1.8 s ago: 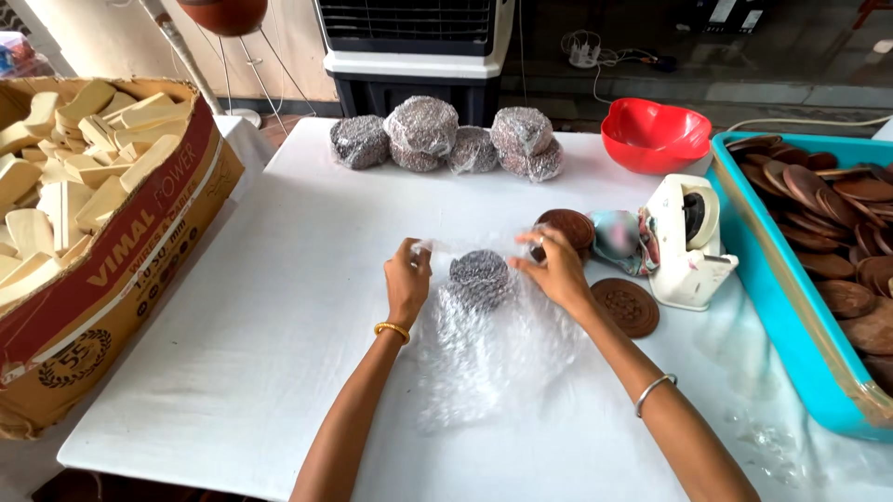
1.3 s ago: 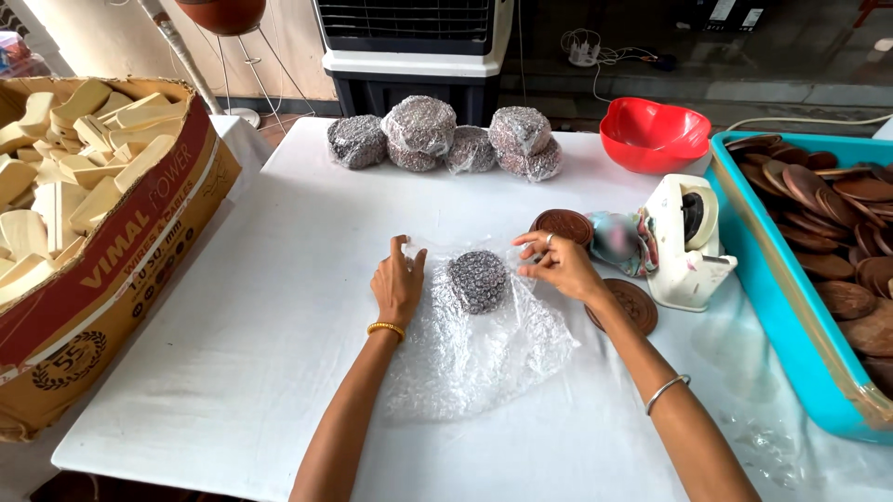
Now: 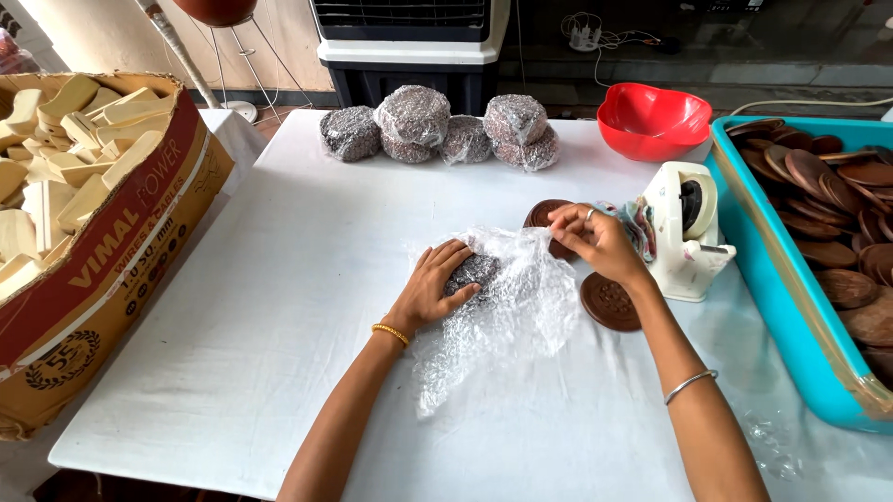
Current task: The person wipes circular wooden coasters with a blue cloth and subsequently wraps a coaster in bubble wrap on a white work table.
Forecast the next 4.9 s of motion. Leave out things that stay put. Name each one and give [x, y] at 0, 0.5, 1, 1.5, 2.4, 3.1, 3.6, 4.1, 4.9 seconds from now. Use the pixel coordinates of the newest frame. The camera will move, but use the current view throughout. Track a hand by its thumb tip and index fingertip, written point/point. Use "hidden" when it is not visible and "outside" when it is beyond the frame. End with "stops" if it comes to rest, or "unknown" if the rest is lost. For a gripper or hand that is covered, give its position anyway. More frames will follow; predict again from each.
clear bubble wrap sheet: [491, 310] [487, 339] [538, 381] [509, 364] [519, 370] [498, 386] [506, 385] [493, 382] [516, 372]
left hand: [475, 289]/[469, 248] [469, 252]/[457, 235] [532, 306]/[493, 231] [508, 286]/[501, 256] [467, 245]/[460, 247] [475, 265]/[477, 252] [482, 282]/[490, 274] [475, 279]/[481, 267] [537, 330]/[520, 302]
right hand: [559, 233]/[555, 218] [542, 244]/[540, 241] [517, 262]/[516, 255] [500, 287]/[515, 248] [538, 301]/[520, 259] [506, 294]/[507, 293] [512, 289]/[516, 287] [519, 285]/[504, 282] [535, 254]/[536, 261]

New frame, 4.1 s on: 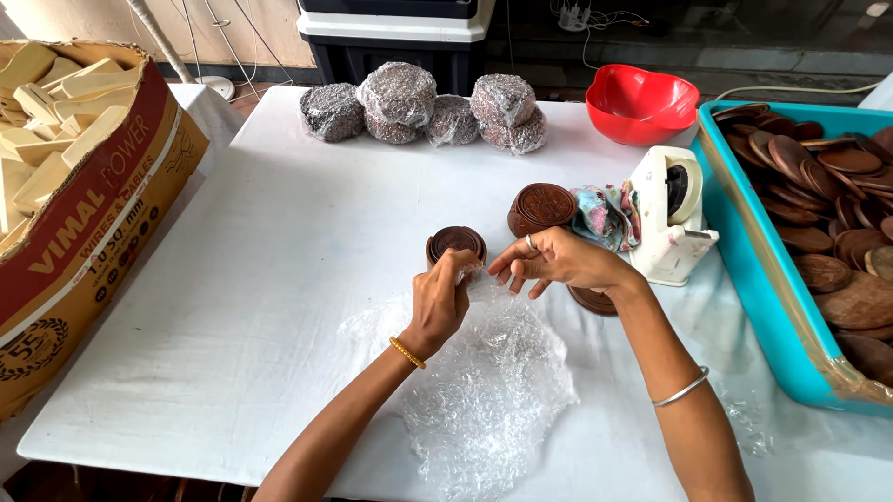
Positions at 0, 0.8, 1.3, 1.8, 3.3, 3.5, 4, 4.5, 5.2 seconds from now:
clear bubble wrap sheet: [481, 376] [504, 364] [502, 362] [503, 370] [509, 380] [514, 377] [505, 361] [505, 365] [533, 366]
left hand: [463, 269]/[470, 258] [527, 323]/[510, 294] [496, 275]/[491, 266] [499, 281]/[495, 275] [528, 354]/[540, 332] [532, 342]/[537, 325] [501, 276]/[499, 269] [438, 253]/[433, 237] [432, 245]/[433, 241]
right hand: [509, 277]/[493, 273] [525, 244]/[525, 250] [512, 243]/[511, 251] [506, 261]/[509, 267] [726, 459]/[736, 437] [704, 468]/[728, 458] [565, 311]/[570, 271] [569, 280]/[566, 285] [607, 263]/[615, 279]

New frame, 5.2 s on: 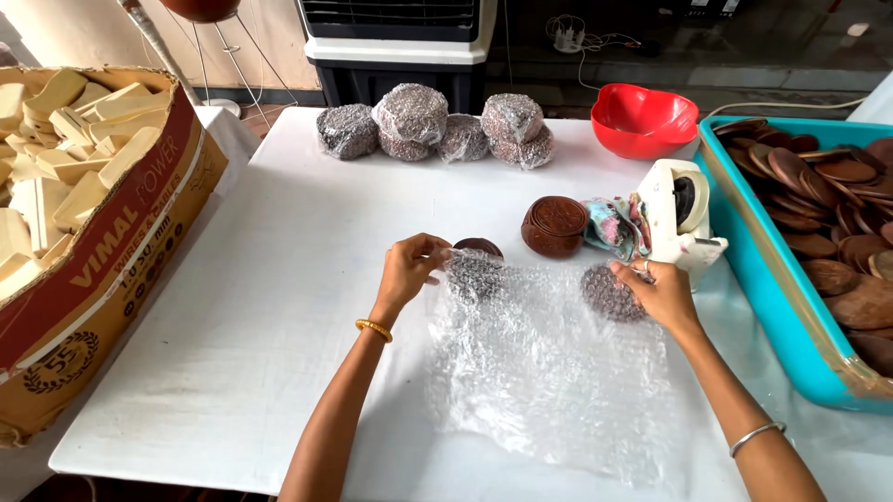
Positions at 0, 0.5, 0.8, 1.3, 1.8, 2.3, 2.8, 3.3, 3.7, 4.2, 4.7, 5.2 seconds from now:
clear bubble wrap sheet: [547, 365] [536, 405] [550, 418] [534, 416] [536, 417] [547, 419] [562, 421] [629, 431] [624, 417] [563, 374] [571, 376] [567, 385]
left hand: [448, 251]/[449, 248] [532, 310]/[529, 297] [536, 317]/[523, 302] [521, 312]/[519, 310] [526, 304]/[521, 310] [526, 326]/[519, 319] [505, 294]/[503, 308] [566, 341]/[544, 298] outside/[673, 493] [530, 316]/[533, 326] [511, 321]/[504, 285] [509, 346]/[474, 312]
right hand: [613, 266]/[621, 282] [582, 290]/[575, 271] [537, 330]/[538, 297] [543, 310]/[537, 311] [546, 303]/[538, 310] [562, 294]/[554, 298] [579, 284]/[572, 290] [580, 305]/[576, 280] [579, 295]/[582, 292] [597, 274]/[601, 272] [589, 274]/[600, 252] [532, 347]/[538, 283]

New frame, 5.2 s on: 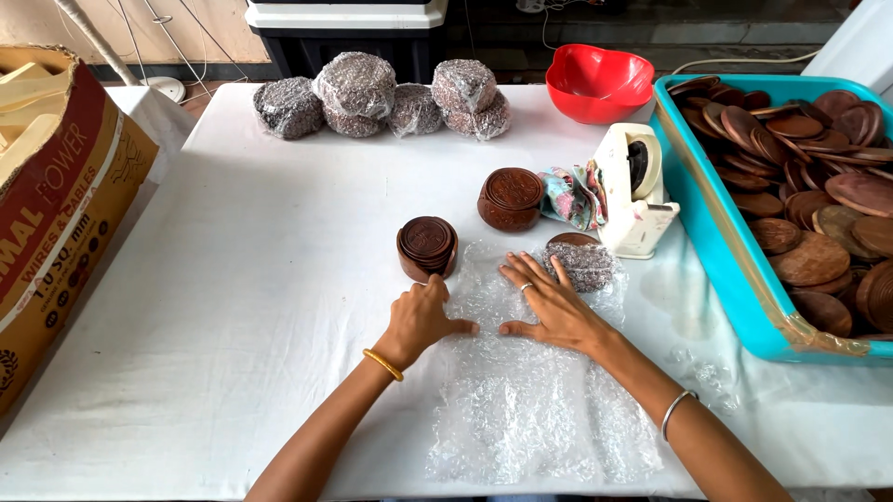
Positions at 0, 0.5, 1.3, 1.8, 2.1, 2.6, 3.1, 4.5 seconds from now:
clear bubble wrap sheet: [537, 370] [522, 372] [526, 362] [531, 363] [542, 367] [537, 354] [538, 362] [560, 327]
left hand: [478, 334]/[441, 300] [451, 319]/[431, 320] [453, 317]/[459, 290] [473, 314]/[481, 310] [493, 328]/[493, 301] [492, 298]/[470, 308] [510, 338]/[504, 340] [493, 284]/[494, 293]
right hand: [500, 334]/[505, 266] [497, 325]/[508, 266] [486, 331]/[492, 280] [491, 329]/[498, 286] [507, 320]/[509, 302] [526, 311]/[528, 316] [524, 306]/[524, 301] [523, 311]/[525, 308]

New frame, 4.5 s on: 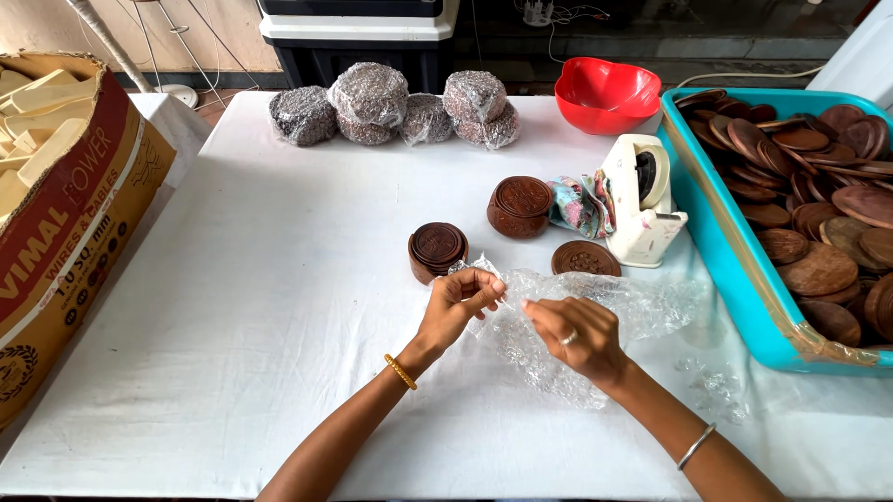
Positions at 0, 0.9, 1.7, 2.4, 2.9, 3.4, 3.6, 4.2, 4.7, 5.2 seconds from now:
clear bubble wrap sheet: [565, 328] [567, 333] [557, 346] [569, 353] [581, 374] [587, 377] [586, 381] [579, 391] [576, 392] [585, 398]
left hand: [500, 285]/[500, 294] [507, 299]/[507, 303] [486, 283]/[490, 281] [509, 315]/[513, 278] [522, 332]/[519, 287] [522, 337]/[525, 294] stops
right hand: [529, 312]/[531, 308] [523, 312]/[519, 304] [525, 321]/[532, 327] [532, 305]/[520, 292] [535, 319]/[522, 304] [529, 324]/[527, 311] [534, 312]/[532, 302] [526, 328]/[525, 313] [532, 307]/[534, 300] [598, 262]/[596, 264]

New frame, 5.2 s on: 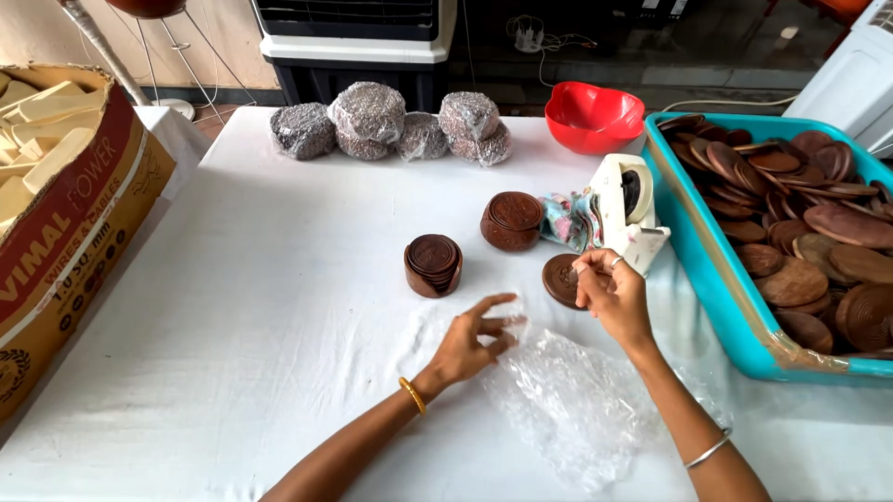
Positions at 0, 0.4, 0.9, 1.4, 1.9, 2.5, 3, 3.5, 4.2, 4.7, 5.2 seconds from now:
clear bubble wrap sheet: [572, 397] [545, 360] [544, 355] [530, 360] [511, 333] [480, 303] [442, 284] [416, 274] [418, 292] [437, 300] [438, 305]
wooden coaster set in holder: [433, 265] [433, 265] [433, 265] [433, 265] [433, 265] [433, 265] [433, 265] [433, 265] [414, 275] [434, 285] [441, 293]
left hand: [511, 342]/[512, 295] [479, 321]/[465, 275] [481, 314]/[466, 269] [479, 318]/[464, 273] [466, 303]/[430, 247] [447, 302]/[384, 235] [337, 247]/[339, 240] [310, 219]/[307, 228] [369, 226]/[356, 206] [439, 279]/[434, 245] [429, 348]/[425, 246]
right hand: [582, 266]/[581, 268] [661, 324]/[669, 323] [715, 399]/[707, 384] [565, 419]/[579, 361] [548, 285]/[540, 287] [506, 205]/[499, 218] [511, 183]/[512, 199] [476, 208]/[485, 197] [410, 317]/[404, 243] [426, 325]/[437, 252] [445, 339]/[455, 252]

